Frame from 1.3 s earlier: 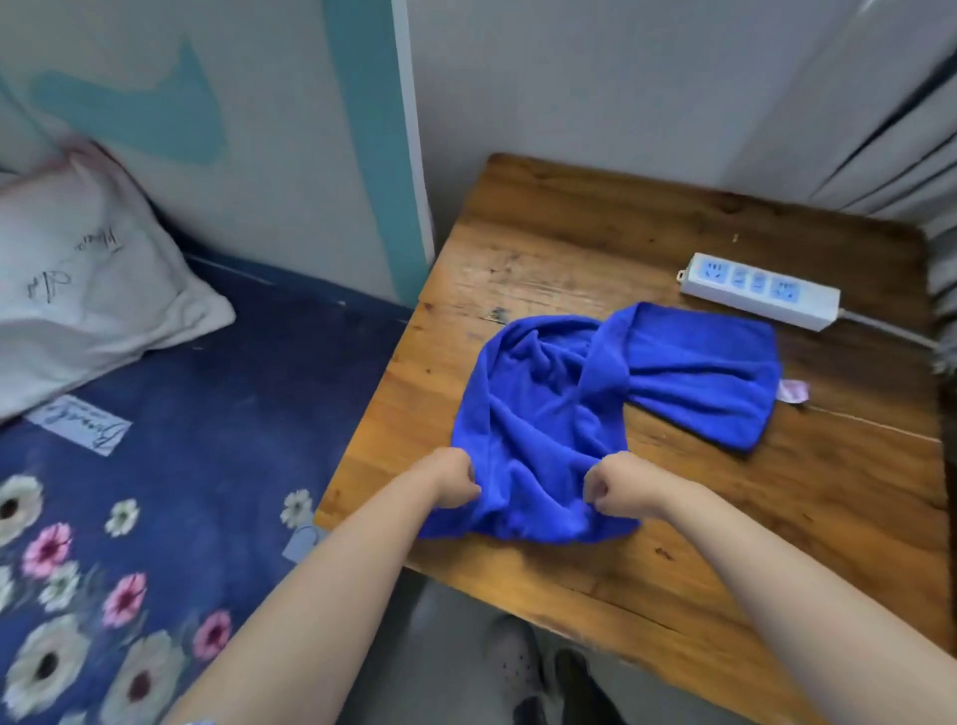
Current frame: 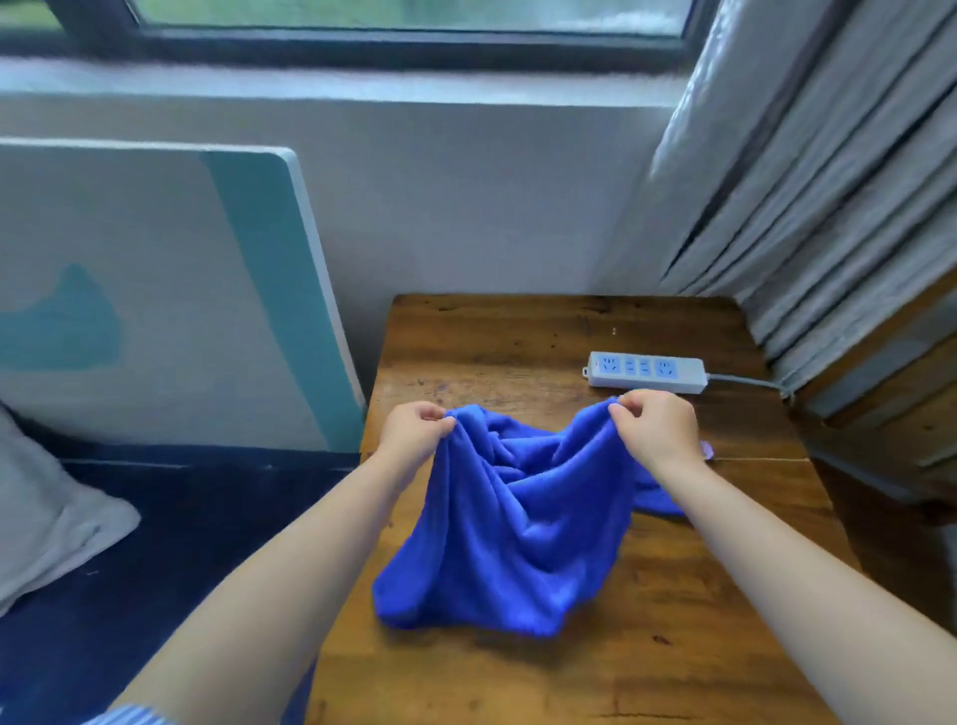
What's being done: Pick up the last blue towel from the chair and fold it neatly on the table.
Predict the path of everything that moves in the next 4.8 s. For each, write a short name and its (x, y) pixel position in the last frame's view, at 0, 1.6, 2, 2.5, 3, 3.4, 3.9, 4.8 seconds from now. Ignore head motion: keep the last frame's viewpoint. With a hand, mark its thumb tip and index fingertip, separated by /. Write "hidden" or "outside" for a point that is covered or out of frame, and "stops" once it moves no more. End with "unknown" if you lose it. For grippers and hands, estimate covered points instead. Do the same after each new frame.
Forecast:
blue towel: (516, 516) (508, 591) (507, 577) (543, 542) (549, 532) (513, 579) (474, 596) (455, 588)
left hand: (452, 421)/(457, 419) (384, 613)/(371, 620) (442, 509)/(450, 514) (493, 419)/(495, 398) (506, 423)/(495, 410) (405, 500)/(381, 502) (313, 515)/(322, 519) (317, 499)/(321, 500)
right hand: (616, 400)/(609, 413) (646, 590)/(639, 589) (534, 493)/(552, 484) (621, 450)/(623, 435) (683, 439)/(670, 445) (618, 478)/(611, 482) (546, 447)/(532, 454) (528, 437)/(523, 445)

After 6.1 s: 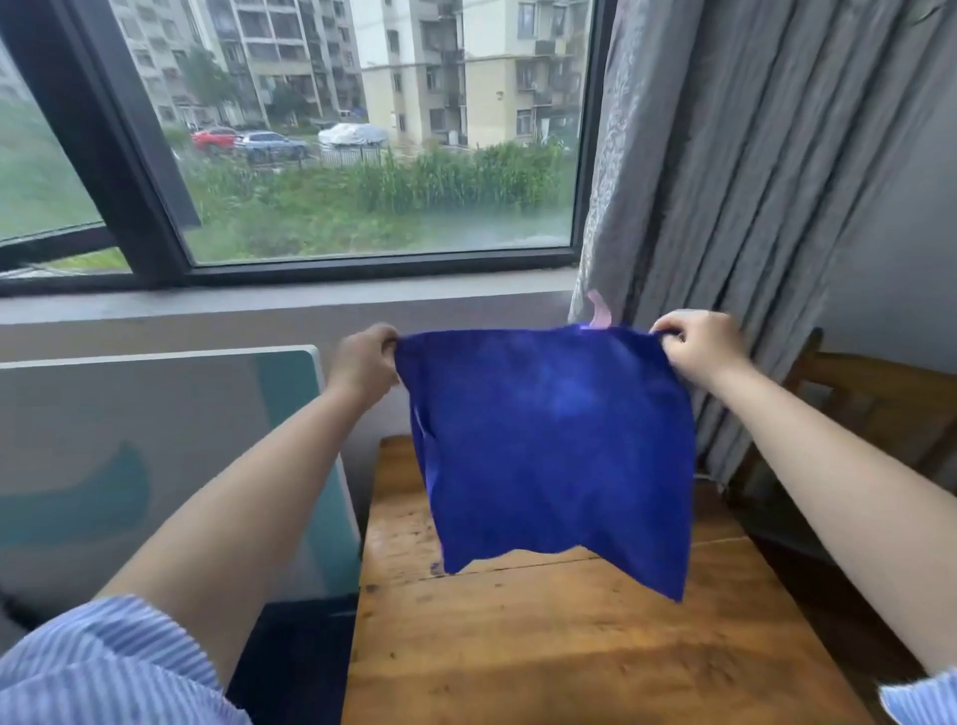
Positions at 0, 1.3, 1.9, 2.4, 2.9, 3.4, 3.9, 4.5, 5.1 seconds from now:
blue towel: (553, 445) (512, 459) (498, 592) (503, 648) (503, 652) (508, 670) (508, 650) (507, 654) (505, 661)
left hand: (382, 350)/(397, 346) (374, 373)/(381, 378) (357, 682)/(366, 694) outside outside (394, 558)/(393, 567) (409, 543)/(417, 556) (409, 549)/(405, 540) (404, 539)/(403, 521)
right hand: (673, 330)/(654, 327) (642, 364)/(626, 363) (633, 663)/(632, 667) outside outside (535, 553)/(532, 554) (512, 539)/(501, 535) (511, 538)/(503, 539) (567, 535)/(552, 518)

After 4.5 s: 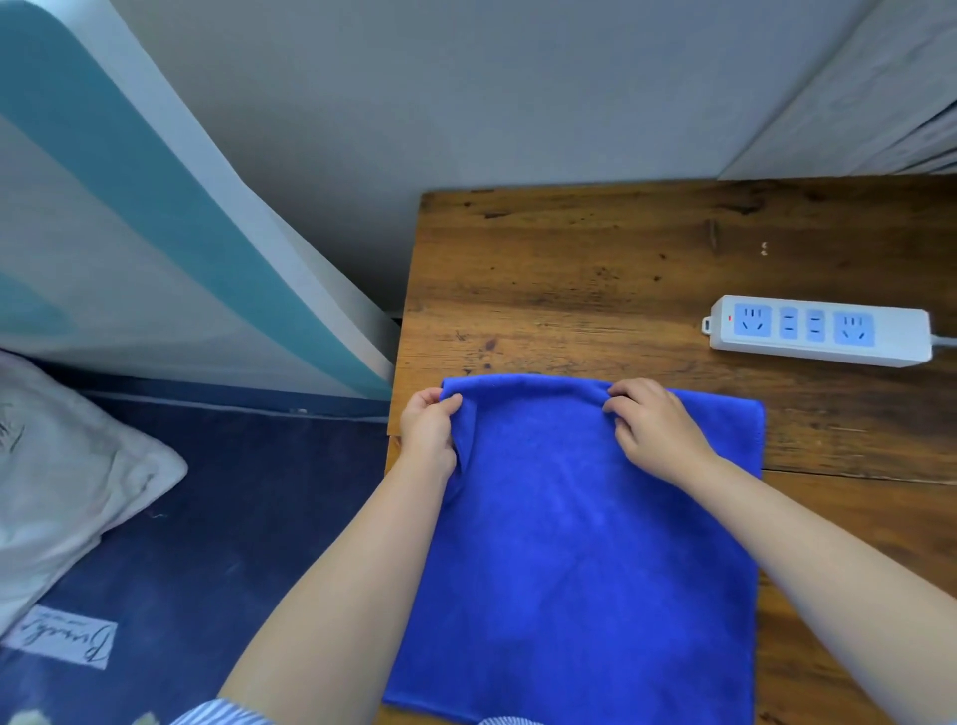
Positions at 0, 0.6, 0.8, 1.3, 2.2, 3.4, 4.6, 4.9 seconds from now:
blue towel: (580, 553) (576, 554) (576, 556) (598, 464) (587, 522) (582, 519) (576, 511) (580, 521)
left hand: (456, 402)/(449, 394) (451, 380)/(452, 347) (452, 379)/(466, 343) (441, 310)/(448, 310) (410, 563)/(429, 557) (499, 466)/(489, 421) (570, 558)/(555, 498) (544, 542)/(538, 488)
right hand: (619, 413)/(605, 404) (718, 424)/(696, 383) (736, 417)/(715, 390) (817, 345)/(808, 337) (795, 677)/(776, 662) (663, 490)/(684, 448) (717, 591)/(746, 585) (701, 590)/(708, 613)

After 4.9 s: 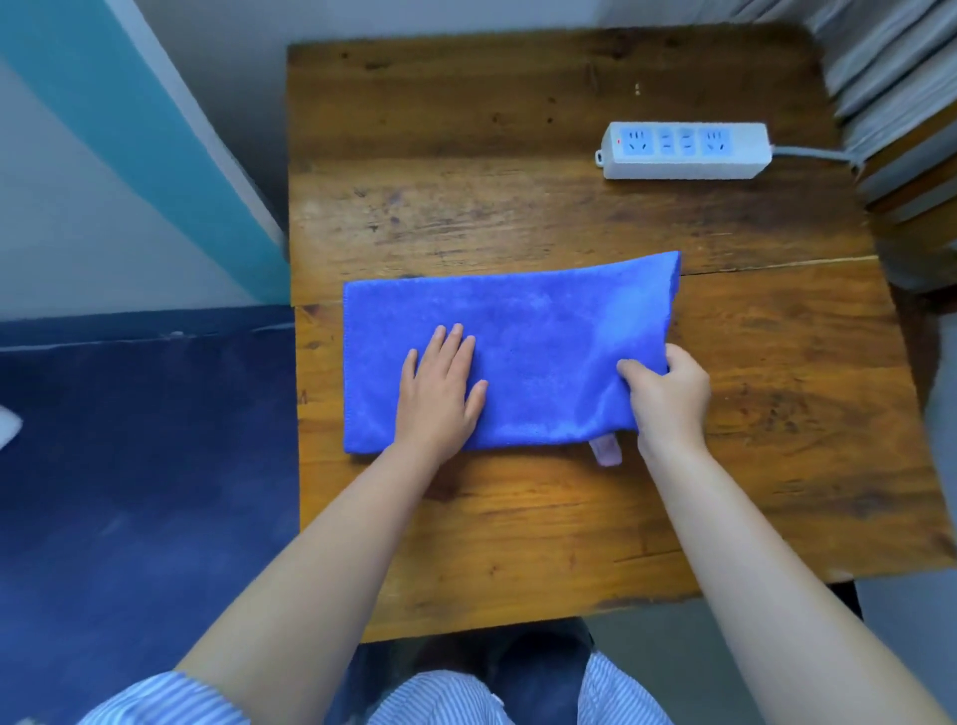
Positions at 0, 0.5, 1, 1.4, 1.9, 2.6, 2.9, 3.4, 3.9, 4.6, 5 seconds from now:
blue towel: (508, 359) (397, 362) (403, 357) (412, 361) (425, 364) (427, 364) (423, 364) (422, 361) (423, 362) (419, 358) (373, 426)
left hand: (479, 376)/(464, 329) (263, 466)/(255, 434) (342, 380)/(332, 385) (458, 323)/(447, 323) (361, 392)/(352, 413) (352, 314)/(338, 300) (342, 313)/(328, 289) (408, 385)/(389, 338) (376, 424)/(324, 385) (407, 511)/(387, 465) (318, 548)/(324, 525)
right hand: (626, 367)/(635, 371) (324, 409)/(345, 373) (442, 451)/(432, 377) (496, 443)/(515, 363) (473, 446)/(452, 374) (462, 346)/(455, 302) (439, 340)/(448, 289) (446, 406)/(455, 361) (481, 418)/(485, 372) (496, 422)/(482, 409) (460, 416)/(428, 398)

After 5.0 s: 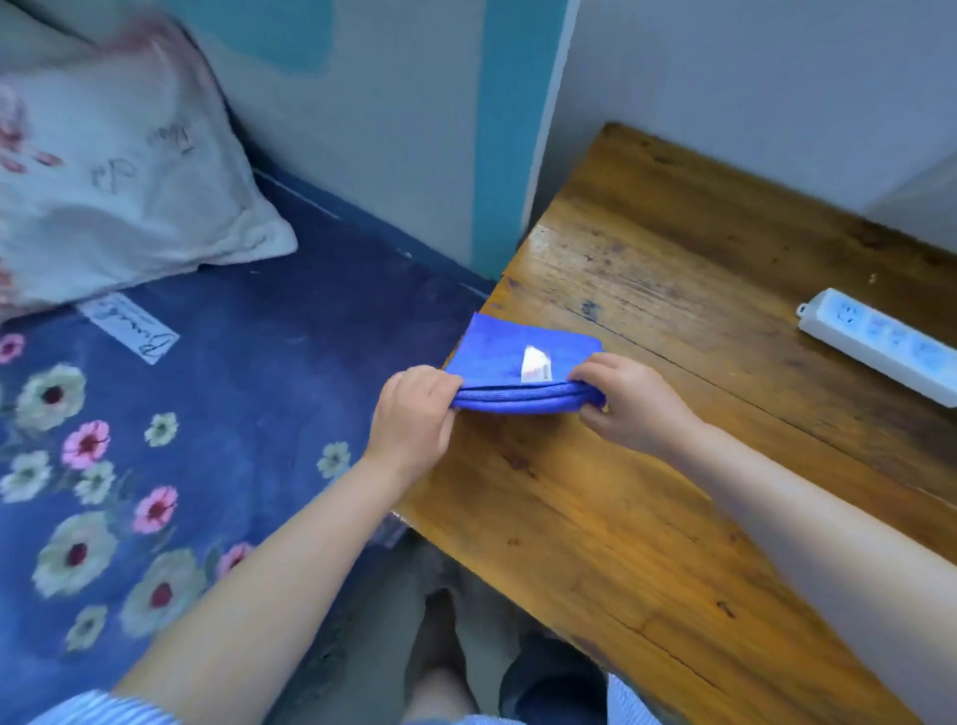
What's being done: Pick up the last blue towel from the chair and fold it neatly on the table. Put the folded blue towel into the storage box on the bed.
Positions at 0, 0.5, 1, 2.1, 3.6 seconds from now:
blue towel: (523, 366) (4, 587) outside outside outside
left hand: (440, 414)/(449, 407) outside outside outside outside
right hand: (583, 399)/(568, 376) (89, 495)/(51, 489) outside outside outside

